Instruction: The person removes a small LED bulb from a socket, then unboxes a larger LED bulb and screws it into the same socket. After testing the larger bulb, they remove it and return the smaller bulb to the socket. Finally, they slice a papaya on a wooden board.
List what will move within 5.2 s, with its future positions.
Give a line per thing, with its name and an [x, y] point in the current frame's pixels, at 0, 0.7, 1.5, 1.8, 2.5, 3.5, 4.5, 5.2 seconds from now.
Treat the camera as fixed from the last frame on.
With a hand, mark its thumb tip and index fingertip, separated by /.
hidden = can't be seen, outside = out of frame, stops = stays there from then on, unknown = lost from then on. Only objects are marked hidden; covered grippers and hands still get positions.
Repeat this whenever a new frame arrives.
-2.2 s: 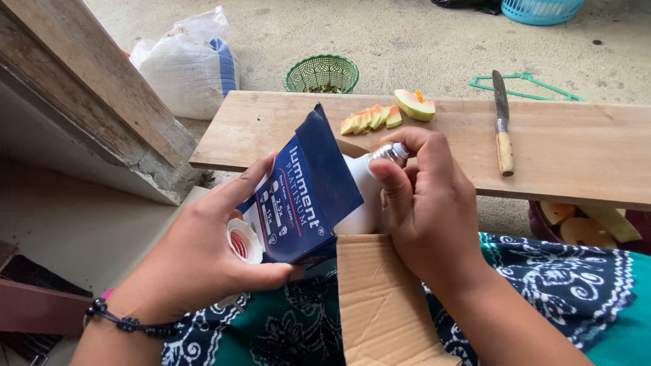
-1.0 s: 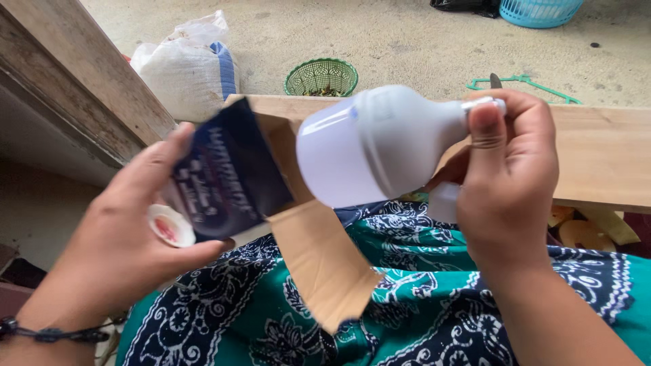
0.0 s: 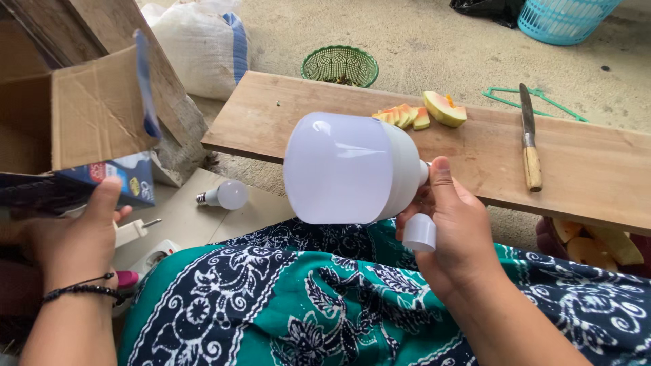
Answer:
large white LED bulb: [351, 169] [298, 173] [267, 176] [275, 304] outside outside outside outside
blue cardboard bulb box: [73, 142] [67, 190] [145, 242] stops
white plug-in bulb socket: [126, 233] [140, 234] [142, 217] [185, 218] [340, 227] [349, 259] [339, 251] [324, 257]
small white plastic cap: [419, 233] [372, 229] [352, 229] [383, 282] [470, 343] [412, 265] hidden hidden
left hand: [116, 177]/[93, 183] [131, 199]/[80, 227] [140, 182]/[58, 180] [163, 189]/[109, 155] [338, 205]/[307, 196] [365, 233]/[334, 213] [355, 229]/[331, 201] [353, 236]/[331, 208]
right hand: [444, 159]/[407, 178] [385, 161]/[359, 179] [359, 158]/[334, 177] [334, 209]/[321, 224] [393, 314]/[386, 311] [395, 228]/[391, 259] [348, 284]/[378, 264] [355, 328]/[354, 310]

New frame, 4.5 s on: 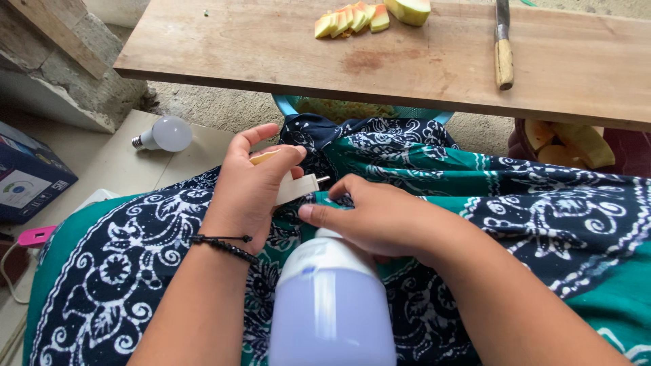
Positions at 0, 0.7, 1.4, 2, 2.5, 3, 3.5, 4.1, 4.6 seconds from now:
large white LED bulb: [330, 305] [335, 317] [378, 284] [307, 134] [325, 105] [348, 103] [351, 109] [356, 96] [347, 92]
white plug-in bulb socket: [287, 181] [269, 187] [279, 238] [223, 174] [230, 167] [240, 180] [288, 188] [290, 221] [288, 222]
small white plastic cap: hidden hidden hidden [411, 160] [405, 164] [435, 160] [445, 145] [432, 148] [422, 150]
left hand: [300, 152]/[276, 127] [296, 159]/[275, 134] [331, 201]/[337, 195] [209, 99]/[236, 116] [225, 128]/[225, 80] [243, 154]/[262, 100] [332, 197]/[319, 156] [337, 185]/[332, 152] [330, 176]/[314, 124]
right hand: [295, 213]/[335, 193] [297, 253]/[303, 238] [344, 194]/[347, 174] [380, 88]/[366, 121] [373, 108]/[355, 118] [386, 111]/[376, 96] [404, 100]/[388, 44] [442, 66]/[383, 81] [437, 70]/[370, 88]

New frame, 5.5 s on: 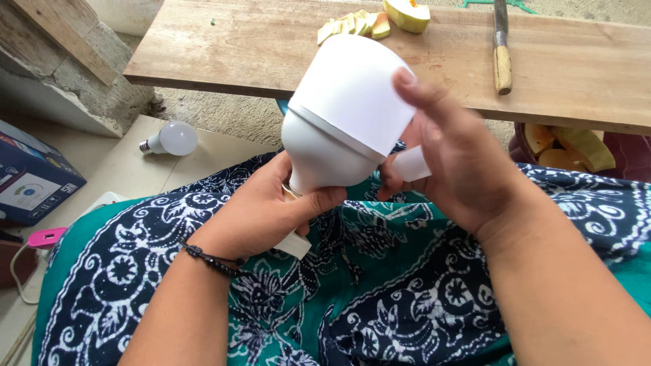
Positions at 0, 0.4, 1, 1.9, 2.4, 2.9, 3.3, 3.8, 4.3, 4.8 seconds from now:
small white plastic cap: [412, 164] [419, 161] [420, 157] [417, 153] [422, 146] [415, 152] [419, 152] [413, 153] [420, 149] [416, 154]
left hand: [344, 194]/[330, 164] [339, 191]/[328, 160] [340, 196]/[327, 168] [347, 209]/[327, 137] [340, 184]/[320, 131] [341, 189]/[322, 135] [344, 194]/[323, 139] [339, 191]/[318, 138] [335, 188]/[329, 148] [347, 194]/[325, 148]
right hand: [410, 85]/[368, 108] [398, 87]/[385, 108] [419, 83]/[370, 100] [390, 92]/[402, 79] [410, 75]/[385, 82] [396, 88]/[396, 72] [406, 82]/[391, 72] [408, 90]/[391, 64] [403, 92]/[376, 75] [399, 97]/[370, 83]

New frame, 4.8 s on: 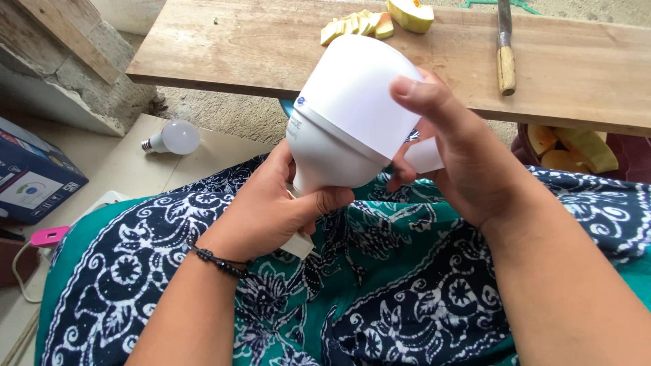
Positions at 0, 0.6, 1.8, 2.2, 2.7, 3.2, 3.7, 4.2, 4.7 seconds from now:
large white LED bulb: [351, 114] [355, 120] [342, 111] [348, 123] [344, 118] [337, 134] [330, 164] [353, 175] [346, 165]
white plug-in bulb socket: [297, 239] [297, 239] [291, 235] [296, 242] [274, 244] [256, 151] [257, 165] [273, 168] hidden
small white plastic cap: [424, 156] [424, 154] [406, 160] [403, 166] [421, 154] [427, 177] [418, 201] [443, 205] [438, 190]
left hand: [353, 195]/[331, 148] [349, 198]/[323, 142] [337, 182]/[316, 145] [343, 192]/[314, 140] [312, 181]/[314, 168] [291, 202]/[298, 95] [286, 210]/[311, 111] [310, 232]/[327, 135] [305, 232]/[318, 144]
right hand: [410, 98]/[378, 83] [405, 93]/[411, 87] [408, 81]/[360, 100] [391, 97]/[383, 92] [423, 72]/[367, 119] [391, 148]/[384, 92] [371, 140]/[385, 144] [415, 108]/[398, 177] [396, 130]/[388, 134]

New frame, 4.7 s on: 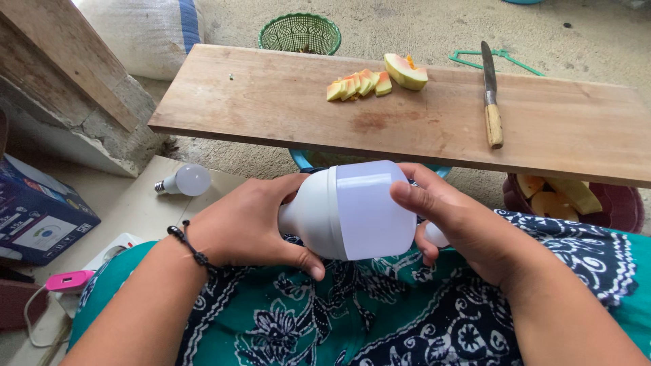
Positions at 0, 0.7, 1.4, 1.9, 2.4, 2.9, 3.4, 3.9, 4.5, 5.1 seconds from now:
large white LED bulb: [351, 211] [359, 213] [353, 211] [358, 207] [344, 189] [340, 193] [344, 189] [322, 184] [292, 188] [292, 208]
white plug-in bulb socket: hidden hidden [268, 238] [270, 240] [237, 177] [237, 167] [224, 162] [205, 151] [203, 162] [212, 166]
small white plastic cap: [436, 235] [434, 244] [430, 242] [431, 229] [420, 232] [407, 238] [410, 240] [400, 236] [360, 233] hidden
left hand: [317, 280]/[325, 193] [330, 278]/[331, 199] [311, 237]/[301, 165] [276, 242]/[277, 202] [246, 170]/[241, 160] [194, 177]/[238, 137] [204, 187]/[217, 119] [212, 156]/[232, 154] [204, 158]/[237, 146] [215, 164]/[243, 154]
right hand: [397, 185]/[387, 180] [412, 161]/[390, 211] [408, 156]/[395, 223] [395, 163]/[384, 207] [401, 148]/[376, 206] [392, 150]/[367, 209] [403, 138]/[344, 196] [392, 147]/[344, 195] [295, 239]/[357, 154] [339, 196]/[337, 209]

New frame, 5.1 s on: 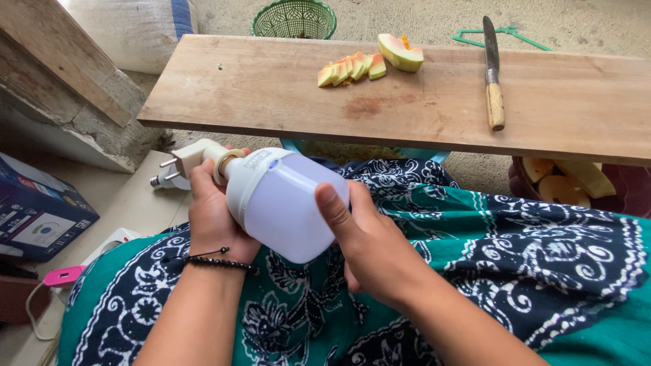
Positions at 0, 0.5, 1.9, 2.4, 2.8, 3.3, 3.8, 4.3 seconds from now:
large white LED bulb: [285, 201] [284, 197] [279, 197] [276, 200] [276, 200] [278, 188] [276, 191] [273, 193]
white plug-in bulb socket: [203, 160] [199, 159] [196, 167] [195, 167] [196, 168] [196, 165] [191, 166] [187, 169]
left hand: [206, 158]/[235, 147] [203, 159]/[239, 148] [201, 164]/[239, 149] [202, 166]/[240, 151] [203, 166]/[239, 152] [201, 165]/[237, 152] [198, 164]/[235, 151] [195, 167]/[234, 151]
right hand: [330, 189]/[332, 202] [301, 216]/[345, 182] [278, 269]/[335, 156] [278, 283]/[317, 150] [297, 282]/[303, 162] [285, 251]/[338, 120] [272, 261]/[328, 135] [267, 260]/[331, 133]

